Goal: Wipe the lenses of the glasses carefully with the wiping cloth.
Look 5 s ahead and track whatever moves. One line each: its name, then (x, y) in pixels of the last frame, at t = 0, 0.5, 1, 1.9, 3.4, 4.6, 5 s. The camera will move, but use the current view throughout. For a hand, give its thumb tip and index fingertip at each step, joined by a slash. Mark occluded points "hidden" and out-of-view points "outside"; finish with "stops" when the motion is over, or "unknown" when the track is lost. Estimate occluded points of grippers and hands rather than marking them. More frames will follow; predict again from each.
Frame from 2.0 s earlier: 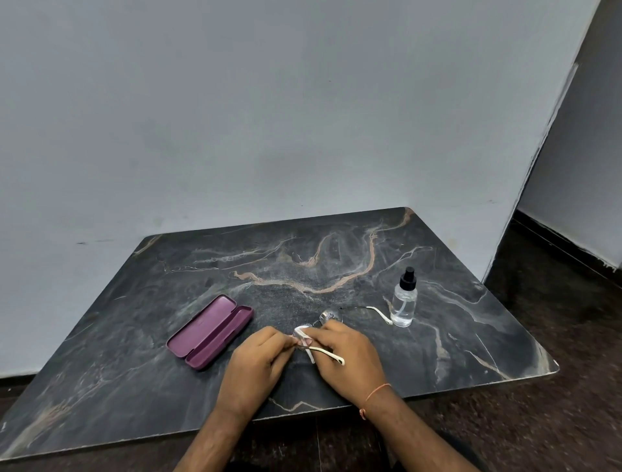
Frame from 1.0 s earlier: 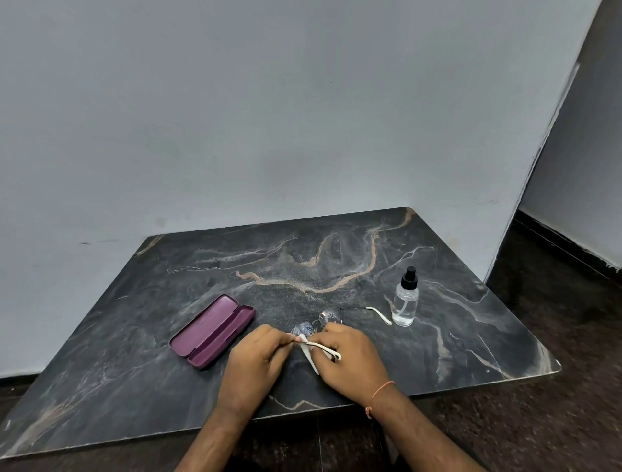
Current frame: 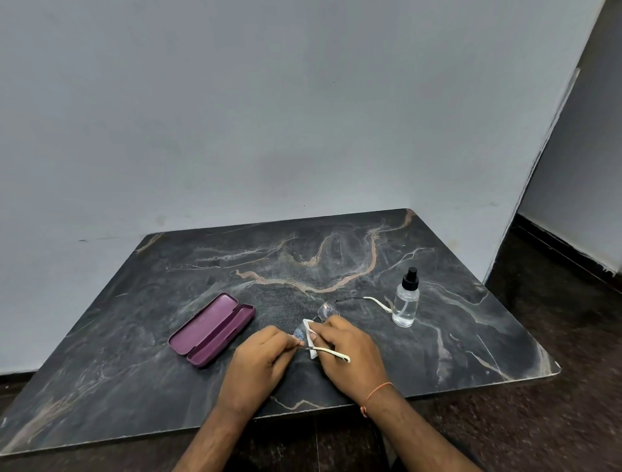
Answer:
white wiping cloth: (310, 337) (305, 344) (308, 337) (339, 312) (332, 318) (332, 325) (327, 318)
right hand: (311, 331)/(306, 327) (308, 342)/(292, 326) (309, 336)/(299, 322) (343, 318)/(341, 314) (337, 320)/(336, 322) (333, 324)/(329, 322) (331, 321)/(325, 309)

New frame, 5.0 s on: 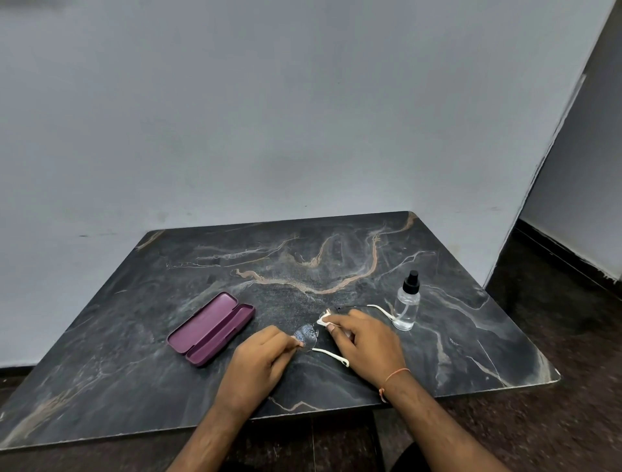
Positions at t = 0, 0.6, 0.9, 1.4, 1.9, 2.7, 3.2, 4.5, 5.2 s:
right hand: (331, 323)/(324, 311) (338, 324)/(338, 327) (332, 321)/(326, 308) (331, 322)/(325, 309) (330, 321)/(323, 308) (336, 322)/(330, 318) (330, 322)/(324, 309) (332, 319)/(326, 305) (335, 320)/(328, 313)

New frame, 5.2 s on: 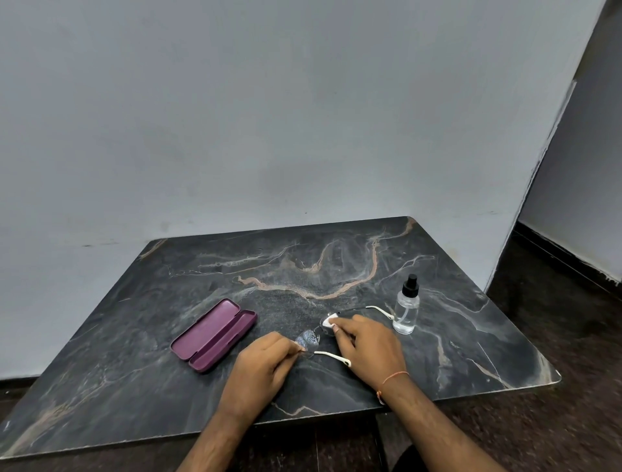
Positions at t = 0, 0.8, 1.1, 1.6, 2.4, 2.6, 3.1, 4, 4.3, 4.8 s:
thin metal-framed eyeglasses: (319, 331) (318, 330) (318, 329) (313, 327) (315, 306) (323, 302) (311, 291) (322, 330) (318, 330) (315, 327)
white wiping cloth: (330, 321) (336, 327) (335, 330) (340, 328) (334, 331) (335, 324) (327, 299) (328, 337) (325, 337) (324, 335)
left hand: (296, 351)/(296, 356) (297, 352)/(296, 355) (296, 350)/(294, 354) (288, 343)/(287, 347) (288, 334)/(284, 336) (297, 340)/(294, 341) (295, 329)/(305, 331) (289, 343)/(290, 341) (301, 347)/(298, 357) (289, 344)/(289, 352)
right hand: (336, 325)/(329, 317) (340, 327)/(341, 331) (339, 328)/(339, 332) (340, 327)/(334, 328) (333, 327)/(327, 320) (332, 318)/(322, 317) (323, 297)/(315, 290) (326, 331)/(323, 331) stops

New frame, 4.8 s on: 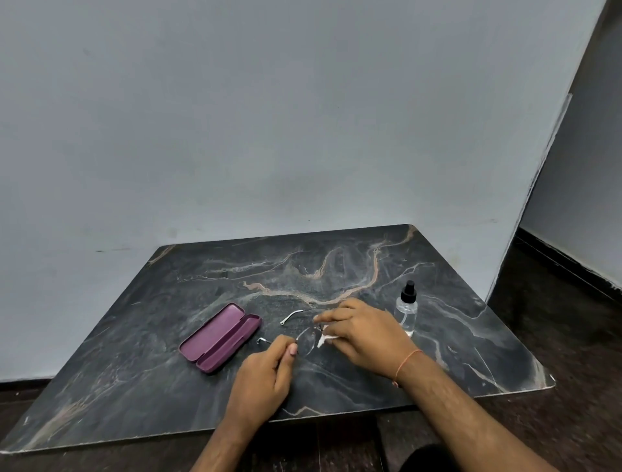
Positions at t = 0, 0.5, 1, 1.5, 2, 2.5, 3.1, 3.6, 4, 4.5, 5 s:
thin metal-framed eyeglasses: (317, 331) (306, 325) (303, 330) (309, 326) (310, 326) (309, 323) (311, 325) stops
white wiping cloth: (325, 339) (313, 336) (301, 348) (316, 336) (318, 335) (310, 350) (312, 349) (312, 347) (319, 337) (314, 348) (314, 350)
left hand: (292, 347)/(291, 354) (285, 338)/(285, 352) (288, 338)/(287, 355) (291, 337)/(289, 356) (292, 338)/(289, 358) (286, 334)/(288, 355) (289, 335)/(288, 359) (290, 340)/(289, 359) (293, 339)/(292, 360) (285, 337)/(286, 357) (291, 336)/(290, 358)
right hand: (326, 336)/(320, 334) (309, 335)/(306, 322) (298, 347)/(295, 335) (310, 332)/(308, 324) (311, 331)/(310, 324) (302, 346)/(300, 340) (304, 343)/(301, 337) (304, 342)/(301, 334) (311, 331)/(311, 326) (306, 342)/(303, 338) (303, 347)/(300, 342)

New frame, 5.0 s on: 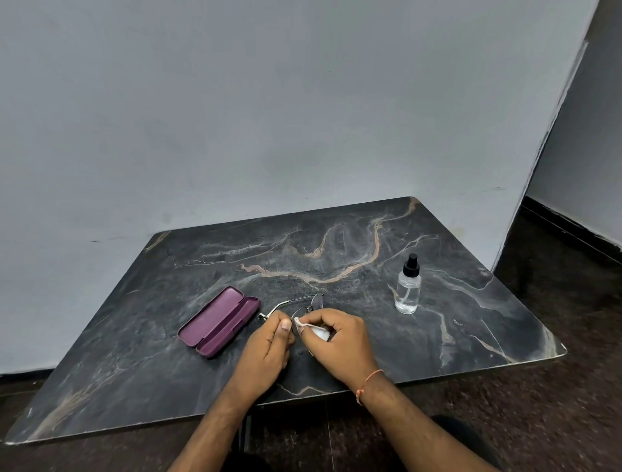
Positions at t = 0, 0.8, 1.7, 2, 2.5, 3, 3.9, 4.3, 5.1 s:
white wiping cloth: (314, 329) (336, 307) (324, 320) (333, 310) (333, 310) (336, 307) (337, 304) (326, 315) (332, 308)
right hand: (303, 327)/(300, 322) (329, 302)/(328, 302) (317, 314)/(316, 312) (324, 308)/(324, 307) (325, 307)/(325, 305) (329, 302)/(328, 301) (331, 302)/(327, 298) (318, 311)/(312, 306) (327, 305)/(324, 299)

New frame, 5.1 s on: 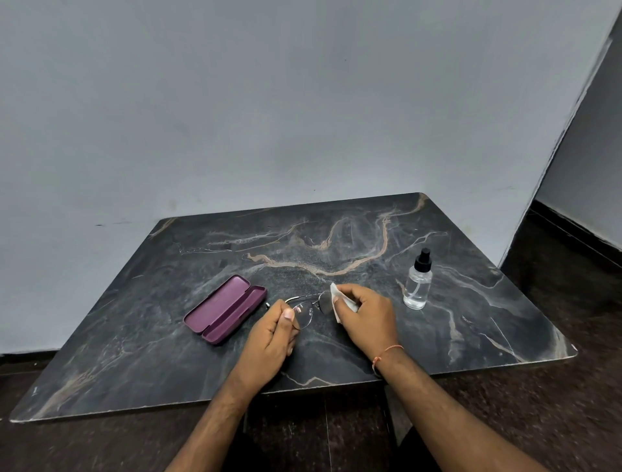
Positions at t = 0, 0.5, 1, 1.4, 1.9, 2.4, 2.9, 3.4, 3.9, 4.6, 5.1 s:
white wiping cloth: (340, 300) (340, 301) (342, 299) (336, 305) (335, 307) (335, 301) (338, 302) (343, 299) (338, 313) (344, 309) (343, 306)
right hand: (336, 297)/(333, 291) (333, 297)/(331, 286) (335, 293)/(335, 283) (329, 298)/(327, 290) (329, 301)/(325, 295) (343, 288)/(335, 293) (346, 295)/(334, 293) (349, 295)/(339, 290) (341, 306)/(327, 306) (345, 303)/(333, 301) (344, 296)/(332, 293)

